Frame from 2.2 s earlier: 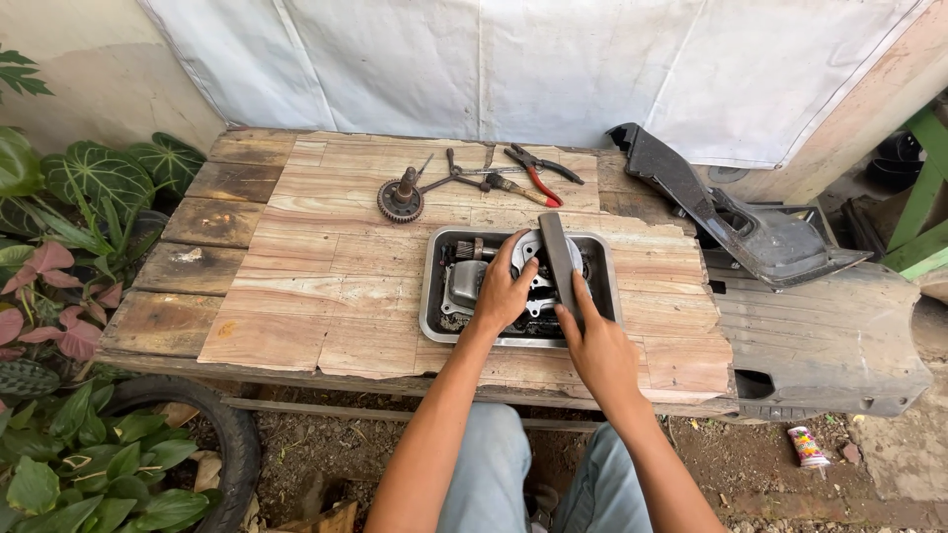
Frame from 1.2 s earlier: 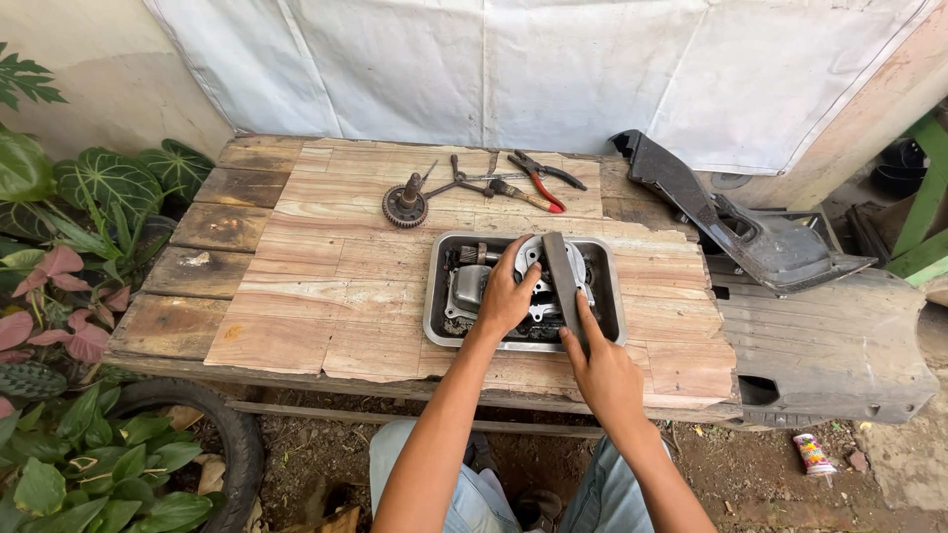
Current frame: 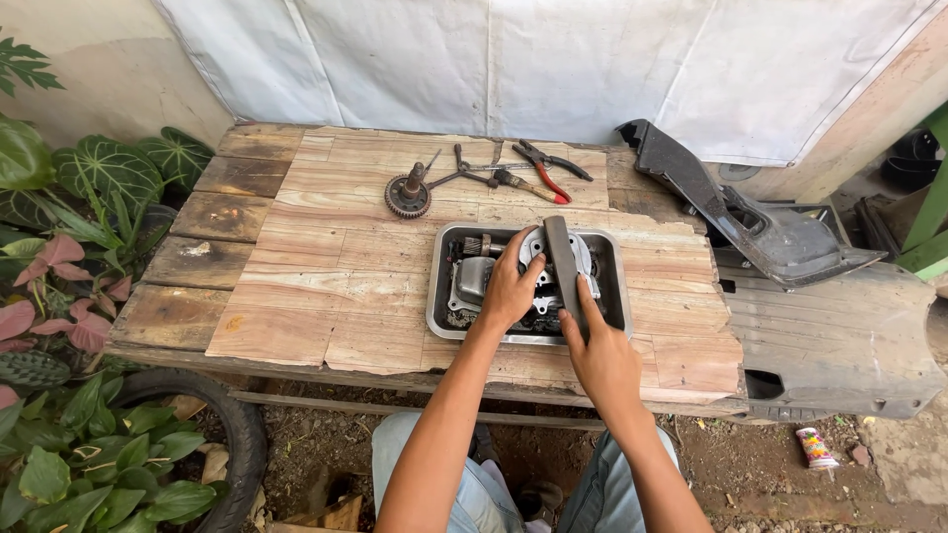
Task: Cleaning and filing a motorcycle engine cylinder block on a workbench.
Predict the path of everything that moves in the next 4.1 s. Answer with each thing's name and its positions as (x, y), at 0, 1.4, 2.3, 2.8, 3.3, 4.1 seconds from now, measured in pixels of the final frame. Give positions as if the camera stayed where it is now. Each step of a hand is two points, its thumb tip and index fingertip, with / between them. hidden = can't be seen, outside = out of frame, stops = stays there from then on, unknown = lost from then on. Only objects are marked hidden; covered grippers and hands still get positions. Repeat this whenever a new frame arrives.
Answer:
wire brush with dark wooden handle: (566, 274) (558, 227) (566, 279) (572, 281) (568, 258) (575, 296)
right hand: (562, 317)/(577, 282) (553, 259)/(567, 230) (564, 321)/(579, 284) (565, 321)/(582, 286) (562, 295)/(576, 259) (569, 340)/(588, 303)

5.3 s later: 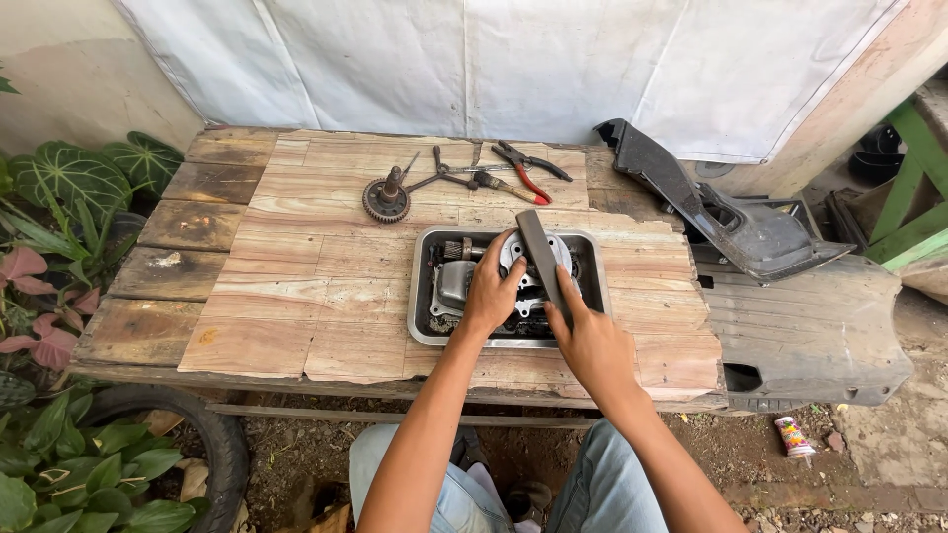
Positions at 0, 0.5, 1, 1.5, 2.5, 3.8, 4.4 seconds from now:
wire brush with dark wooden handle: (545, 268) (540, 232) (544, 256) (557, 267) (534, 233) (551, 254) (554, 261)
right hand: (547, 307)/(556, 271) (538, 263)/(550, 231) (543, 287)/(552, 253) (557, 298)/(564, 263) (538, 264)/(544, 231) (543, 277)/(553, 229) (548, 285)/(556, 235)

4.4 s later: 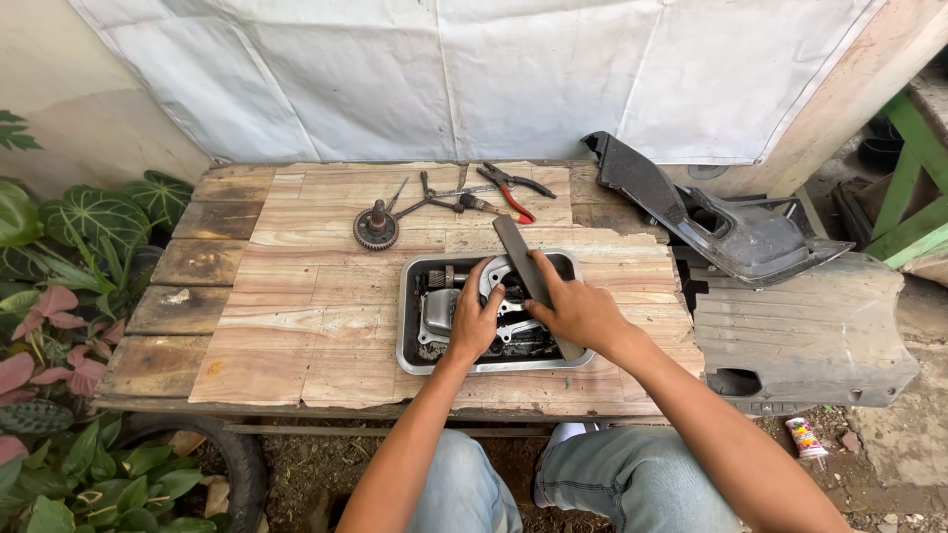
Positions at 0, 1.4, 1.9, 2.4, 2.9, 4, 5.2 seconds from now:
wire brush with dark wooden handle: (533, 281) (527, 263) (524, 262) (525, 273) (528, 265) (550, 265) (554, 254)
left hand: (500, 287)/(494, 260) (505, 286)/(499, 256) (509, 288)/(494, 257) (513, 289)/(488, 266) (503, 288)/(490, 261) (522, 327)/(486, 253) (523, 321)/(487, 255)
right hand: (528, 306)/(535, 255) (526, 292)/(528, 243) (523, 289)/(525, 243) (519, 298)/(522, 248) (526, 295)/(525, 247) (550, 282)/(545, 248) (551, 270)/(556, 246)

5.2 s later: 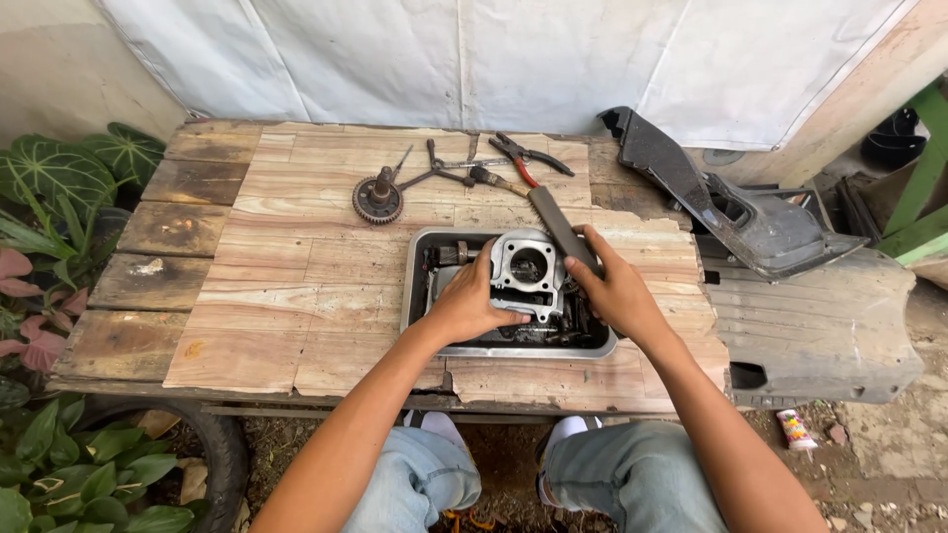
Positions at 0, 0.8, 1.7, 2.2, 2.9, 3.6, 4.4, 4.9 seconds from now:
wire brush with dark wooden handle: (572, 246) (540, 238) (539, 253) (539, 255) (542, 258) (573, 260) (569, 280) (555, 281)
left hand: (531, 317)/(494, 241) (529, 320)/(520, 276) (525, 318)/(519, 277) (527, 319)/(520, 280) (523, 315)/(518, 264) (520, 324)/(490, 224) (515, 266)/(480, 219) (519, 274)/(487, 236)
right hand: (569, 264)/(573, 237) (530, 254)/(544, 223) (535, 279)/(545, 234) (536, 276)/(542, 231) (542, 279)/(549, 236) (568, 287)/(570, 238) (575, 301)/(570, 257) (563, 307)/(556, 264)

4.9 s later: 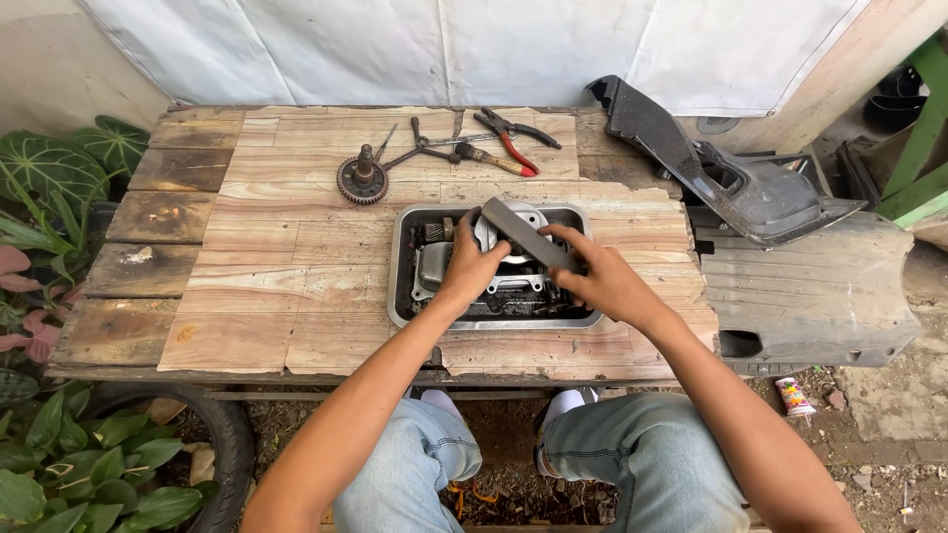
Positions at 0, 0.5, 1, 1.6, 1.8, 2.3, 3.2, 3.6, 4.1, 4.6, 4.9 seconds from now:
wire brush with dark wooden handle: (545, 252) (559, 224) (558, 219) (567, 229) (564, 230) (557, 232) (537, 227) (545, 221) (536, 244) (566, 221) (550, 226)
left hand: (510, 249)/(478, 212) (500, 252)/(487, 209) (501, 240)/(491, 194) (509, 258)/(501, 202) (513, 267)/(490, 207) (516, 280)/(491, 210) (532, 277)/(494, 201) (535, 268)/(494, 209) stops
right hand: (553, 277)/(546, 235) (560, 252)/(558, 211) (540, 250)/(558, 217) (546, 247)/(552, 245) (545, 249)/(553, 252) (538, 269)/(553, 260) (547, 243)/(550, 219) (545, 232)/(549, 206) (537, 258)/(547, 239) (557, 227)/(571, 221) (547, 232)/(558, 227)

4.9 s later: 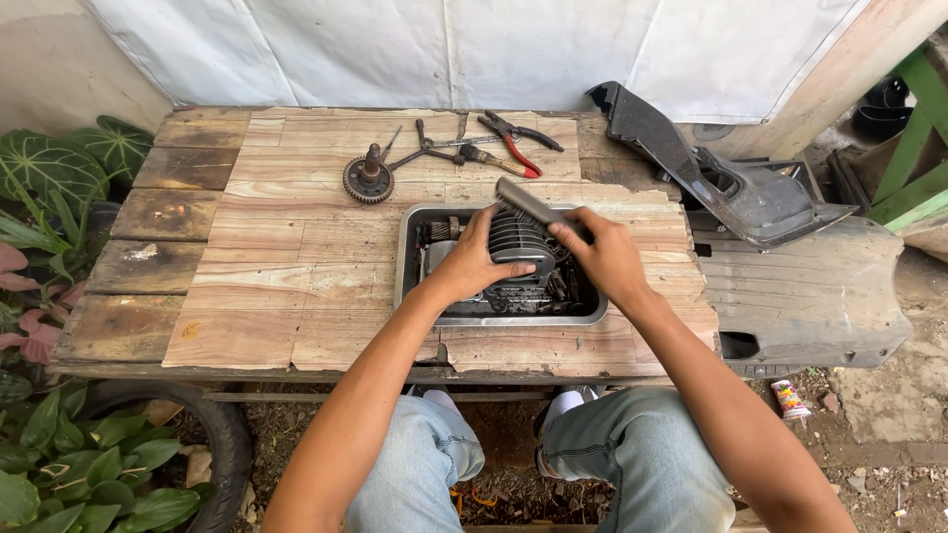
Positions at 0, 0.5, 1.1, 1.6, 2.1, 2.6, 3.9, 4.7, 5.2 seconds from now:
wire brush with dark wooden handle: (552, 221) (553, 221) (572, 215) (544, 234) (571, 220) (540, 230) (544, 231) (553, 222) (556, 216)
left hand: (535, 267)/(501, 206) (530, 271)/(500, 207) (510, 267)/(505, 203) (516, 268)/(502, 205) (511, 268)/(501, 204) (518, 268)/(494, 211) (510, 265)/(500, 199) stops
right hand: (550, 227)/(560, 223) (551, 228)/(557, 225) (566, 223)/(582, 224) (544, 247)/(557, 236) (563, 228)/(578, 228) (542, 243)/(554, 231) (546, 243)/(553, 227) (553, 230)/(559, 219) (559, 227)/(568, 219)

